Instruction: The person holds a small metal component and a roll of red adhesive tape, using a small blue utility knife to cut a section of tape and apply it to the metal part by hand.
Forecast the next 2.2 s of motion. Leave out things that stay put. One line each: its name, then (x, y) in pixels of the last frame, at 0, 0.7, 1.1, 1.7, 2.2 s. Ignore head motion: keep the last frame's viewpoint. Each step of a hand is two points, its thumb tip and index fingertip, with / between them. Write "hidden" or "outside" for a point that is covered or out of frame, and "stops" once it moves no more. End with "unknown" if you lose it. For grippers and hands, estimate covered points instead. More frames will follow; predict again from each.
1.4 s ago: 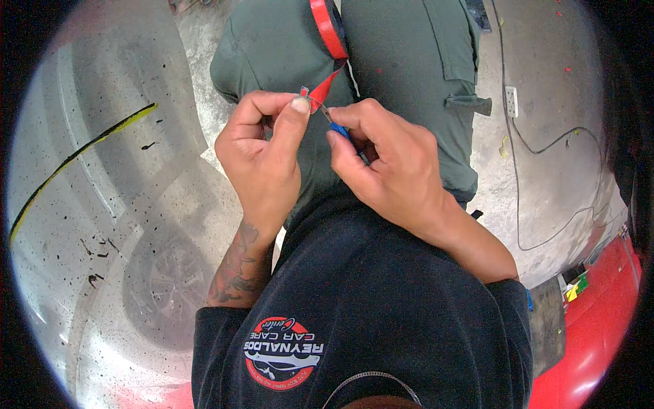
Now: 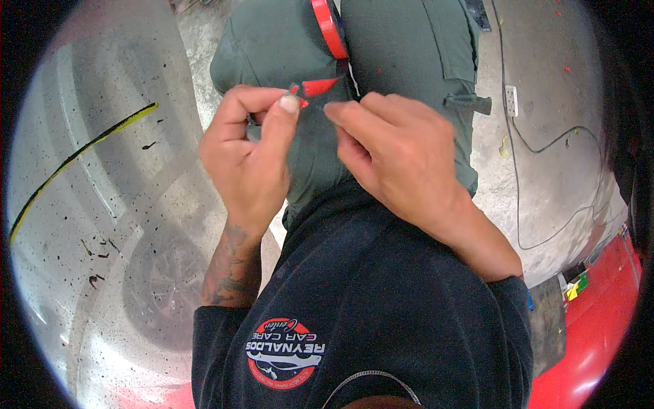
small metal component with red tape: (296, 95) (291, 90) (303, 99) (284, 95) (309, 99)
blue utility knife: hidden (328, 116) (366, 105) (374, 94) (382, 94)
left hand: (287, 97)/(284, 98) (281, 95)/(280, 87) (297, 112)/(294, 98) (279, 103)/(282, 90) (294, 108)/(302, 93)
right hand: (341, 137)/(337, 117) (323, 124)/(335, 102) (318, 109)/(329, 94) (343, 96)/(347, 109) (332, 95)/(319, 74)

